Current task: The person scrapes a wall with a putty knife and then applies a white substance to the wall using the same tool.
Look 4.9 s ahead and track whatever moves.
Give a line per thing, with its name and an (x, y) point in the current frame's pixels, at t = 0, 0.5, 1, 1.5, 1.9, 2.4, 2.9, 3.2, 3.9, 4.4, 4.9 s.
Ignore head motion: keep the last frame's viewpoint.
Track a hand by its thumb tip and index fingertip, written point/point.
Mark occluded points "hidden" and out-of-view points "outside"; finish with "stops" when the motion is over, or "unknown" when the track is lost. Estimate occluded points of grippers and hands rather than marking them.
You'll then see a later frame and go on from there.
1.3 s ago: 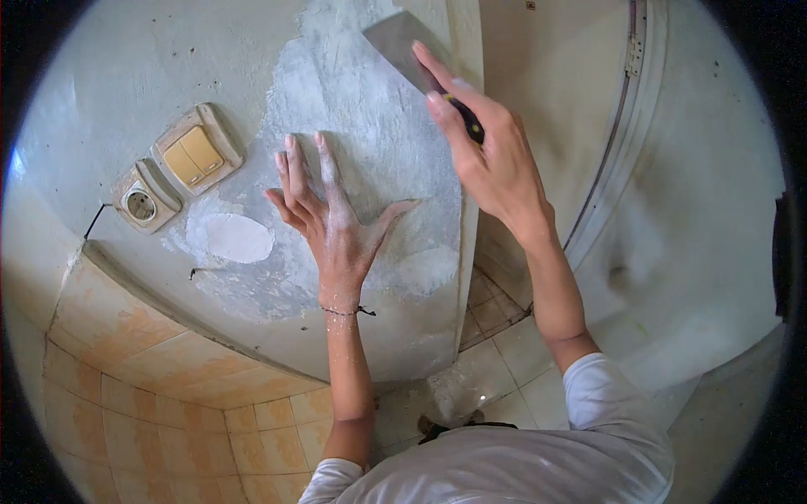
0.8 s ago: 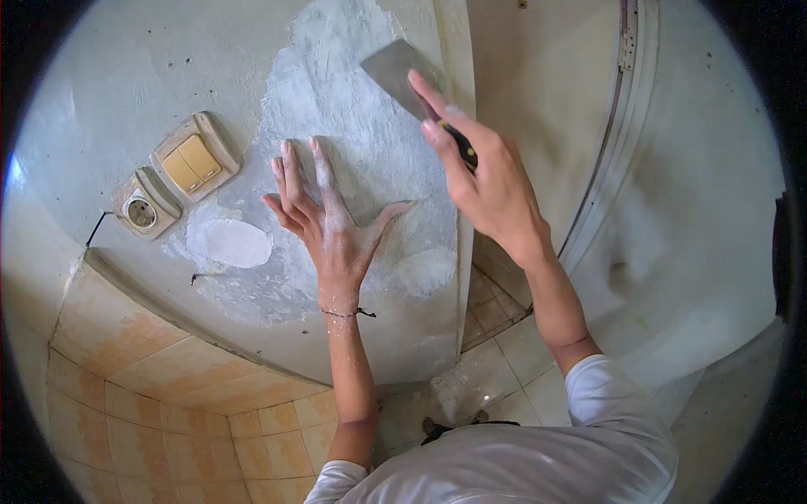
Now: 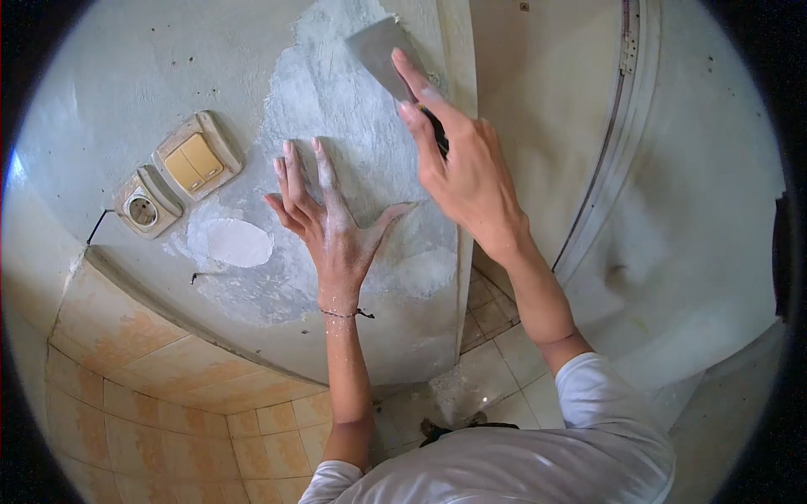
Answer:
metal putty knife with black and yellow handle: (400, 78) (406, 100) (411, 94) (413, 94) (404, 74) (418, 96) (395, 61) (395, 61) (395, 36) (396, 75) (381, 37)
right hand: (407, 112)/(403, 60) (413, 123)/(407, 74) (421, 125)/(414, 82) (427, 121)/(419, 87) (419, 105)/(411, 70) (427, 120)/(419, 84) (408, 92)/(398, 55) (406, 88)/(399, 50) (403, 66)/(400, 32) (404, 99)/(401, 61) (392, 69)/(390, 30)

